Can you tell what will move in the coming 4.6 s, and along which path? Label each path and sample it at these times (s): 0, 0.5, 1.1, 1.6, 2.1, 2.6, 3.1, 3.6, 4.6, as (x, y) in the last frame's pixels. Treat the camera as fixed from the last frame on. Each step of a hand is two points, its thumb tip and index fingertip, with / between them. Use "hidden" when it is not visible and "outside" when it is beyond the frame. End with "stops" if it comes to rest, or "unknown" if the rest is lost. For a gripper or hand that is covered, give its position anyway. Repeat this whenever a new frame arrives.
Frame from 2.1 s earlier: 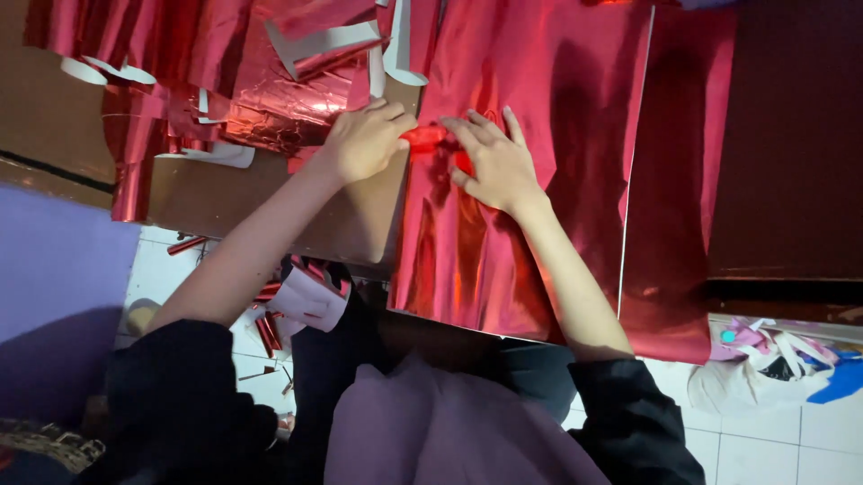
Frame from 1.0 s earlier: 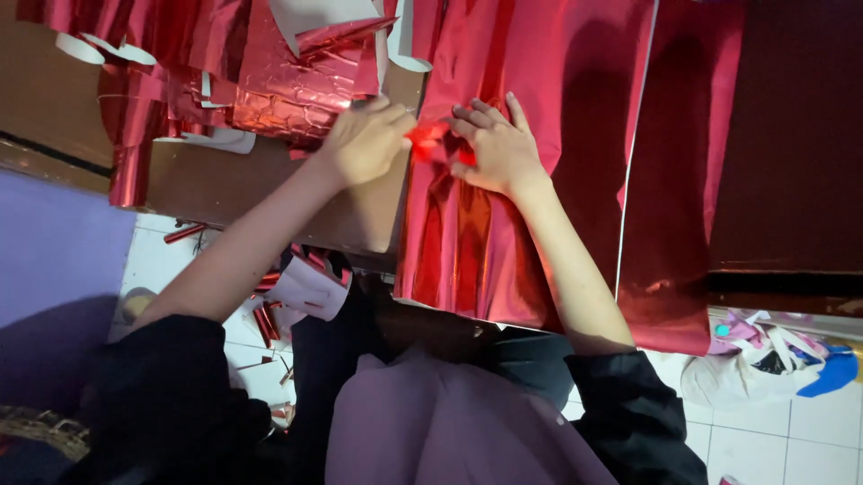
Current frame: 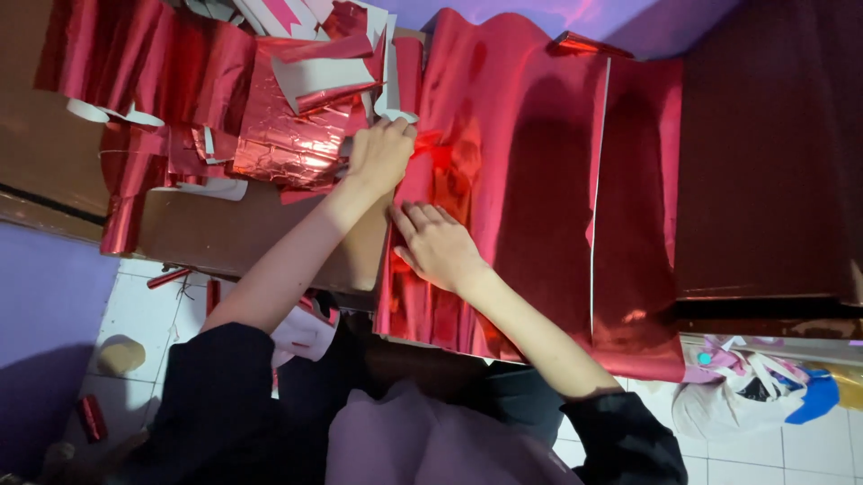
red utility knife: (417, 141) (414, 133) (421, 101) (413, 130) (420, 89) (414, 82) (377, 15) (367, 19) (425, 94)
left hand: (408, 146)/(405, 134) (404, 144)/(401, 127) (410, 112)/(403, 102) (406, 142)/(399, 130) (402, 98)/(403, 91) (396, 101)/(396, 99) (387, 48)/(370, 37) (384, 56)/(373, 38) (406, 96)/(407, 92)

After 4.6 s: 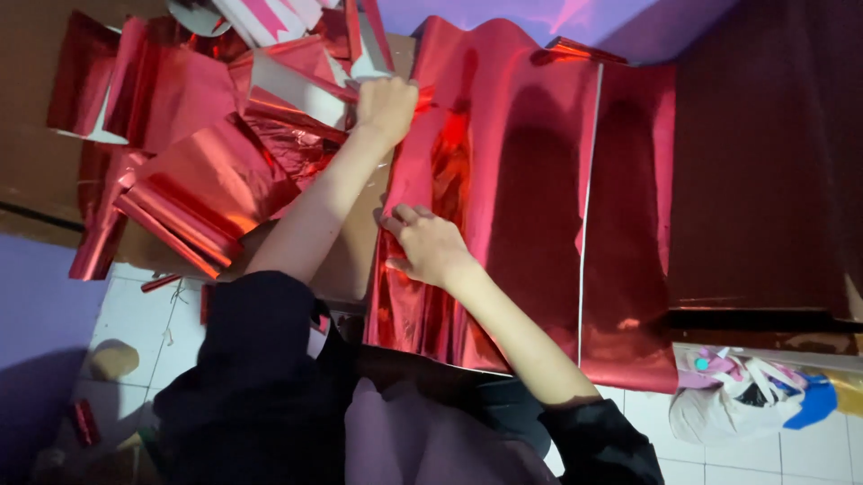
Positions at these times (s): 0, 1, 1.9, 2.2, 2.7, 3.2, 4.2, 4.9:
red utility knife: (418, 98) hidden (440, 29) (431, 53) (445, 23) (438, 106) (518, 184) (518, 184)
crinkled red foil piece: (290, 145) (290, 145) (290, 145) (290, 145) (290, 145) (290, 145) (290, 145) (295, 119)
curled red foil offcut: hidden (393, 168) (393, 168) (393, 168) (393, 168) (393, 168) (393, 168) (396, 123)
left hand: (399, 100)/(400, 96) (412, 53)/(411, 60) (417, 38)/(412, 48) (406, 54)/(405, 63) (419, 39)/(417, 47) (421, 93)/(419, 89) (390, 165)/(401, 122) (283, 154)/(274, 75)
right hand: (395, 262)/(386, 217) (399, 257)/(388, 213) (400, 257)/(393, 211) (398, 260)/(391, 212) (399, 259)/(390, 206) (397, 257)/(395, 209) (411, 206)/(412, 202) (423, 137)/(419, 138)

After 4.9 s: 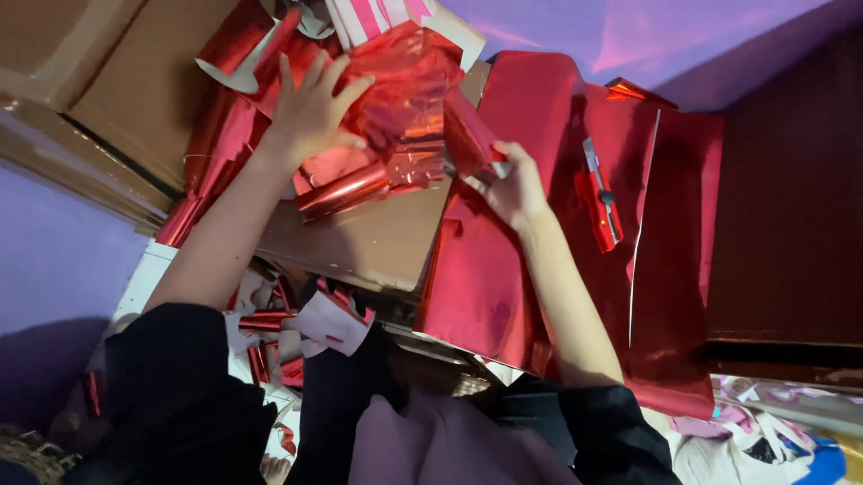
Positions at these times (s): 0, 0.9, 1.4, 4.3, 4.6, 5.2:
crinkled red foil piece: (398, 115) (422, 102) (422, 102) hidden hidden hidden
long wavy red foil strip: (290, 88) (310, 63) (319, 87) (352, 116) stops
curled red foil offcut: (472, 132) (451, 144) (428, 164) (434, 104) stops
left hand: (360, 148)/(367, 74) (372, 132)/(368, 45) (402, 224)/(437, 121) unknown
right hand: (500, 147)/(494, 148) (475, 179)/(469, 148) (439, 186)/(438, 166) (475, 206)/(471, 186) (543, 207)/(537, 198) (559, 259)/(569, 221)

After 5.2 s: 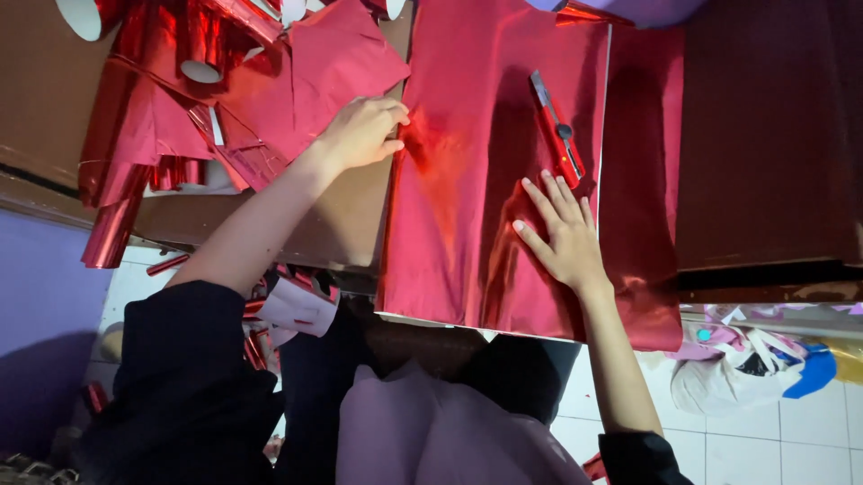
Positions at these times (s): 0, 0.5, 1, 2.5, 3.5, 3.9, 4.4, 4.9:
red utility knife: (558, 131) (559, 135) (564, 131) (381, 100) (398, 44) (397, 34) (402, 23) (389, 90)
left hand: (399, 144)/(403, 123) (513, 126)/(535, 109) (553, 142)/(571, 108) (382, 98)/(378, 85) (394, 47)/(391, 30) (394, 37)/(387, 19) (404, 23)/(397, 3) (384, 95)/(388, 76)
right hand: (518, 223)/(524, 181) (564, 168)/(583, 162) (597, 149)/(597, 144) (401, 203)/(392, 169) (403, 202)/(395, 161) (402, 204)/(395, 165) (402, 202)/(397, 159) (406, 202)/(396, 166)

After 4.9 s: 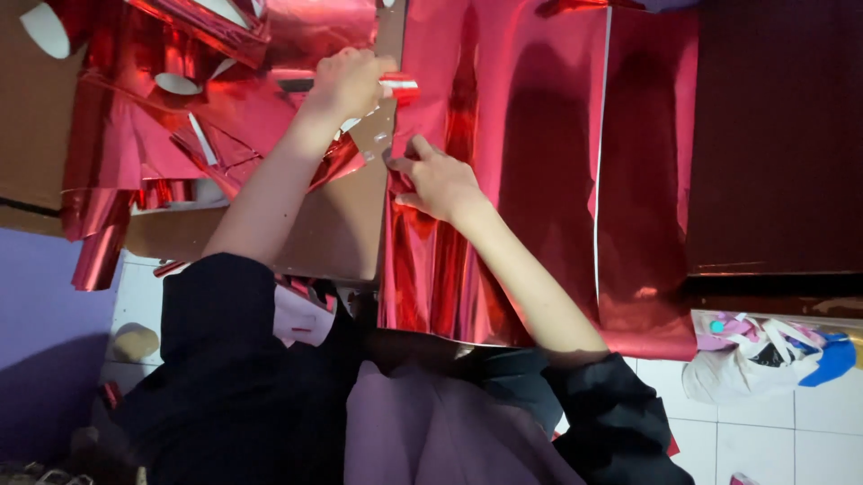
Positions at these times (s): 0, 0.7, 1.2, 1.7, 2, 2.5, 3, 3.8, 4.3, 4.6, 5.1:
red utility knife: (384, 86) (366, 66) (371, 128) (372, 164) (374, 170) (368, 103) (387, 100) (368, 62) (404, 62) (431, 64) (429, 60)
large folded red foil sheet: (495, 164) (495, 164) (495, 164) (495, 164) (495, 164) (495, 164) (482, 161) (538, 140) (556, 125) (555, 115) (554, 116)
left hand: (380, 91)/(384, 72) (371, 64)/(358, 53) (374, 137)/(380, 115) (358, 176)/(378, 166) (359, 182)/(382, 164) (375, 115)/(362, 109) (393, 144)/(371, 108) (376, 66)/(369, 44) (440, 87)/(430, 70) (441, 92)/(425, 76) (440, 87)/(424, 74)
right hand: (403, 200)/(392, 163) (398, 178)/(410, 124) (402, 183)/(417, 116) (410, 181)/(417, 114) (410, 180)/(418, 112) (409, 138)/(407, 96) (548, 166)/(599, 139) (653, 135)/(693, 105) (670, 126)/(727, 97) (636, 125)/(672, 109) (451, 135)/(455, 100)

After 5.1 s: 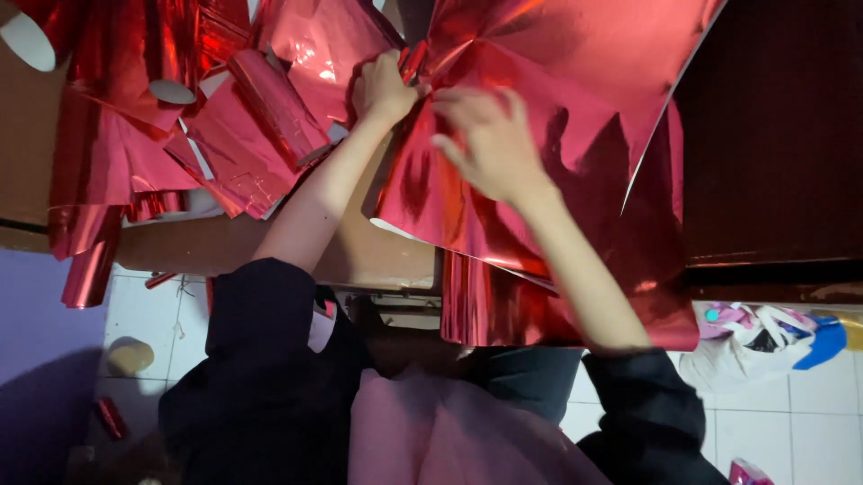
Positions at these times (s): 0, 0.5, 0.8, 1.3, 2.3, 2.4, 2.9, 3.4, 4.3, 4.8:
red utility knife: (411, 63) (394, 95) (391, 108) (390, 123) (389, 127) (386, 139) (384, 143) (378, 167) (385, 110) (341, 39)
large folded red foil sheet: (539, 115) (525, 112) stops
white-backed red foil curl: hidden hidden hidden hidden (389, 63) (389, 63) (389, 63) (389, 63) (417, 67) hidden
left hand: (424, 89)/(406, 77) (398, 103)/(396, 82) (393, 119)/(395, 104) (391, 135)/(394, 125) (390, 142)/(390, 129) (386, 154)/(390, 142) (385, 160)/(390, 146) (377, 192)/(380, 173) (410, 123)/(407, 68) outside
right hand: (436, 140)/(438, 104) (435, 160)/(423, 108) (429, 157)/(430, 108) (413, 156)/(424, 105) (418, 172)/(421, 100) (419, 172)/(421, 100) (420, 171)/(424, 103) (419, 170)/(426, 90) (422, 171)/(427, 105) (422, 170)/(426, 109)

